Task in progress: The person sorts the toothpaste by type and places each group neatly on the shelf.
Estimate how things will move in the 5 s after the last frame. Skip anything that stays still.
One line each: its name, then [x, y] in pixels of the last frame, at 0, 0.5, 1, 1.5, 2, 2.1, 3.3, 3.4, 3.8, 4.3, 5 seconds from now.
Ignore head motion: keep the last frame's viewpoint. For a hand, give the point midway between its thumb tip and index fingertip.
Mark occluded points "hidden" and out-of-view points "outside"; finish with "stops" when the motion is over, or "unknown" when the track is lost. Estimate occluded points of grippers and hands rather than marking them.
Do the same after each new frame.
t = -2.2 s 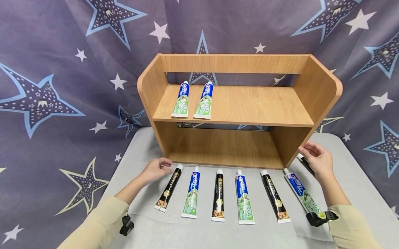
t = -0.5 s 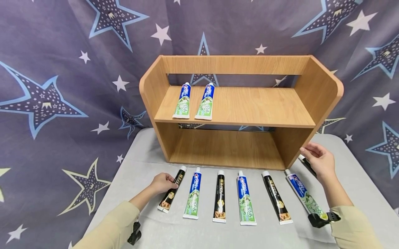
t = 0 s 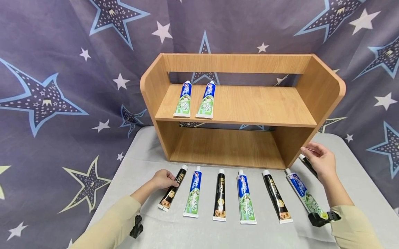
black toothpaste tube: [173, 189] [174, 185] [181, 174] [186, 164] [190, 154] [190, 152] [190, 146] stops
left hand: [172, 184] [174, 179] [179, 168] [184, 159] [186, 149] [186, 148] [186, 142] [186, 142] [186, 141] [184, 142] [185, 153]

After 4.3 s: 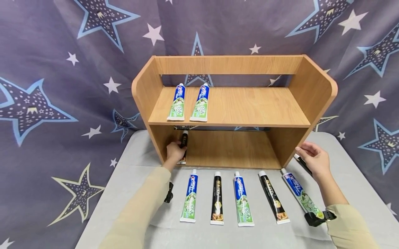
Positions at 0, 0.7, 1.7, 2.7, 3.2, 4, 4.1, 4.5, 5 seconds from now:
blue and green toothpaste tube: [191, 196] [191, 196] [191, 196] [194, 196] [194, 196] [193, 195] [193, 194] [196, 190] [202, 184]
left hand: [179, 145] [180, 156] [186, 184] [191, 189] [190, 190] [189, 188] [189, 187] [192, 183] [198, 177]

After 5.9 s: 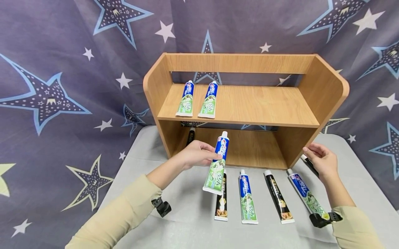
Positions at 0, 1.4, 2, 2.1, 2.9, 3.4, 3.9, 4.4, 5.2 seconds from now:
blue and green toothpaste tube: [218, 163] [232, 115] [234, 103] stops
left hand: [214, 155] [227, 108] [223, 94] [223, 92] [227, 92] [226, 92] [223, 98] [212, 123] [208, 162]

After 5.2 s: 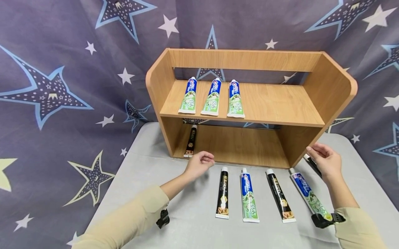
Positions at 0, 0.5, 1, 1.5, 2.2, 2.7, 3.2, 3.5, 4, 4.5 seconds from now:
black toothpaste tube: [223, 193] [223, 193] [223, 193] [225, 193] [224, 193] [221, 186] [217, 178] [215, 172] [214, 163] [209, 146]
left hand: [210, 160] [211, 178] [218, 187] [220, 190] [221, 189] [218, 181] [214, 173] [212, 169] [211, 160] [206, 144]

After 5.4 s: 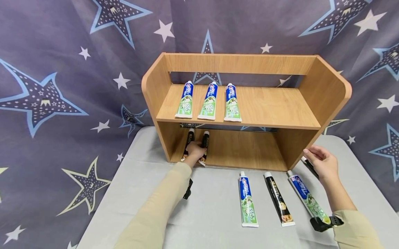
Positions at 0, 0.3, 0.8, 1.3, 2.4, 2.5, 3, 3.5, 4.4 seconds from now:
left hand: [201, 145] [197, 147] [198, 148] [197, 148] [198, 149] [198, 148] [200, 150] [194, 155] [165, 151]
right hand: [299, 149] [299, 149] [300, 150] [300, 150] [300, 149] [300, 149] [301, 149] [300, 149] [301, 157]

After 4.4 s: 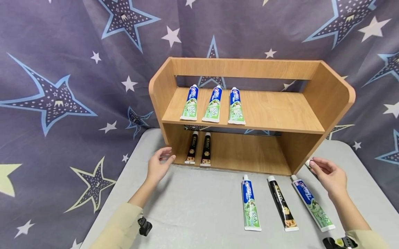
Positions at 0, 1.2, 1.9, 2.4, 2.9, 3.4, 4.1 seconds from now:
left hand: [170, 152] [162, 138] stops
right hand: [305, 161] [268, 177] [253, 187] [247, 194] [244, 196] stops

